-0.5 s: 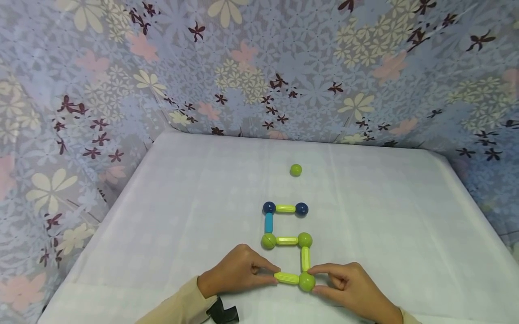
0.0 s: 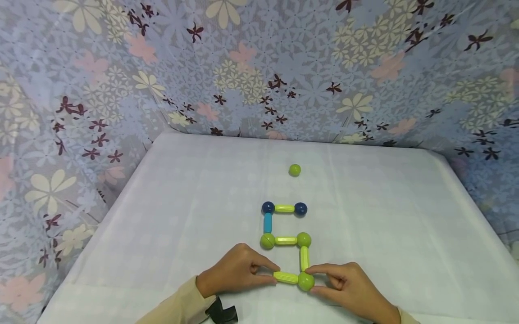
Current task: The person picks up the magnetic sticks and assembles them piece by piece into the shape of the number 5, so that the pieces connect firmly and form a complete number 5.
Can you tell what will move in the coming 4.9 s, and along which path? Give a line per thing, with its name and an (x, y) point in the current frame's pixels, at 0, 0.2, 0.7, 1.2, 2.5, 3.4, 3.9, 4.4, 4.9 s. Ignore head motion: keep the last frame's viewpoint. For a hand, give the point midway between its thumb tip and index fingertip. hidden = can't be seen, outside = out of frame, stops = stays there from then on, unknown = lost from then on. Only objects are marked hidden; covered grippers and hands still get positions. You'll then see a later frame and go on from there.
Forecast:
green magnetic ball: (294, 170) (294, 170) (294, 170) (297, 169) (265, 190) (270, 271) stops
left hand: (285, 276) (283, 275) (287, 202) (303, 170) (272, 191) (278, 272) stops
right hand: (314, 279) (313, 280) (316, 281) (317, 281) (320, 281) (320, 280) (319, 280) (317, 279) (336, 228)

